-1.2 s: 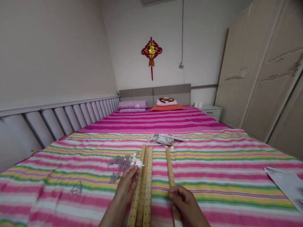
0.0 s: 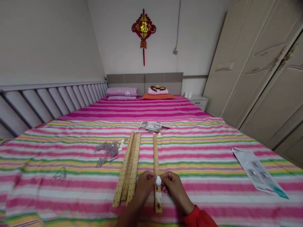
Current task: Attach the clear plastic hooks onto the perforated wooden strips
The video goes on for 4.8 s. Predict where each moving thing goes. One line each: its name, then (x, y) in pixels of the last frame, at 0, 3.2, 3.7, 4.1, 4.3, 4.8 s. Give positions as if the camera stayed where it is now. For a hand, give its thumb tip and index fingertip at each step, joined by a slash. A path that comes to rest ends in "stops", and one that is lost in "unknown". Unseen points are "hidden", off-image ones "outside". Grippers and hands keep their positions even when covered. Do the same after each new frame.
white adhesive hook: hidden (127, 145) (159, 172) (158, 170) (158, 169) (158, 166)
left hand: (157, 176)/(155, 178) (125, 148)/(123, 146) (155, 174)/(159, 173) (157, 171)/(158, 164) (159, 172)/(155, 163) (158, 164)/(155, 165)
right hand: (159, 175)/(162, 179) (162, 168)/(164, 177) (161, 163)/(162, 173) (159, 167)/(159, 164) (159, 166)/(159, 160) (161, 167)/(161, 170)

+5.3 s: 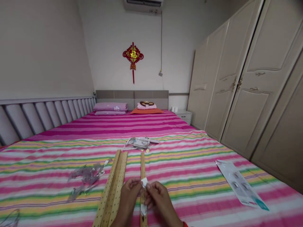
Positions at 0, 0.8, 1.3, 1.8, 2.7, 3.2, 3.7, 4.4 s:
white adhesive hook: (144, 182) (144, 191) (144, 192) stops
left hand: (145, 180)/(141, 181) (144, 189)/(143, 188) (141, 190)/(142, 189) (142, 190)/(142, 190) (105, 172)/(110, 173) (101, 170)/(104, 172) (98, 163)/(96, 166) (116, 167)/(116, 163)
right hand: (148, 184)/(149, 190) (146, 189)/(147, 193) (146, 190)/(148, 193) (146, 191)/(148, 193) (146, 187)/(150, 196) (146, 186)/(150, 196) (146, 186)/(150, 196) (147, 183)/(150, 193)

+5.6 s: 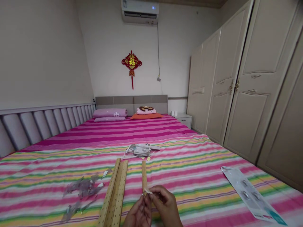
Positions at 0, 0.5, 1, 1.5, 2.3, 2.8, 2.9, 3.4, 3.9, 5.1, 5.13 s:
white adhesive hook: (105, 173) (105, 173) (105, 173) (105, 173) (105, 173) (105, 173) (105, 173) (103, 169) (133, 182) (145, 181) (145, 181)
left hand: (145, 197)/(145, 193) (145, 185)/(144, 187) (146, 188)/(143, 188) (144, 190)/(143, 190) (135, 185)/(135, 189) (100, 180)/(103, 178) (100, 180)/(103, 178) (103, 171)/(100, 177) (128, 182)/(129, 183) (145, 178)/(143, 179) (145, 178)/(143, 179)
right hand: (150, 193)/(149, 191) (151, 183)/(150, 185) (146, 186)/(148, 186) (145, 187)/(148, 189) (148, 185)/(151, 191) (148, 187)/(149, 192) (148, 187)/(149, 193) (148, 185)/(150, 192) (136, 179)/(137, 179) (146, 179)/(147, 179) (146, 178)/(147, 179)

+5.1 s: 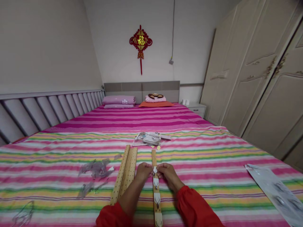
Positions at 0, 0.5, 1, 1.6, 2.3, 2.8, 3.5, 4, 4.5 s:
white adhesive hook: (111, 169) (111, 169) (111, 169) hidden hidden (109, 153) (140, 154) (152, 157) (155, 154)
left hand: (155, 167)/(152, 168) (154, 169)/(152, 168) (155, 170)/(153, 170) (116, 160)/(118, 161) (108, 173)/(112, 170) (112, 156)/(110, 155) (137, 152)/(136, 151) (155, 157)/(151, 157) (157, 154)/(152, 153)
right hand: (156, 167)/(157, 168) (156, 167)/(158, 168) (156, 168)/(159, 168) (158, 166)/(158, 170) (158, 167)/(159, 171) (158, 166)/(159, 171) (154, 160)/(156, 162) (155, 157)/(156, 154) (156, 154)/(157, 157)

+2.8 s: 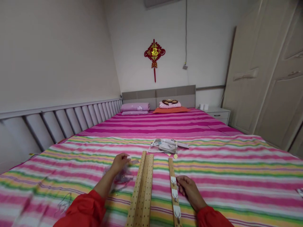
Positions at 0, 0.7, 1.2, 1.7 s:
white adhesive hook: (129, 158) (158, 161) (170, 165) (173, 162)
left hand: (131, 160)/(129, 159) (155, 159)/(153, 158) (173, 166)/(169, 166) (175, 163)/(169, 161)
right hand: (176, 176)/(178, 181) (173, 169)/(174, 171) (174, 165)/(174, 162) (174, 163)/(176, 165)

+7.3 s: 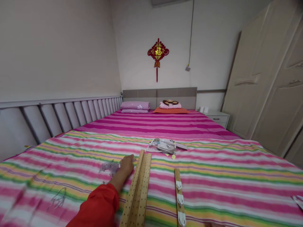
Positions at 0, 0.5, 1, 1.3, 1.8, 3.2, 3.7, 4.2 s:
clear plastic hook: hidden (132, 159) (150, 165) (172, 176) (180, 171) (177, 176) stops
left hand: (130, 164)/(134, 157) (133, 160)/(133, 158) (147, 163)/(150, 160) (170, 173)/(172, 170) (179, 167)/(181, 168) (176, 172)/(173, 173) (176, 174)/(174, 175) unknown

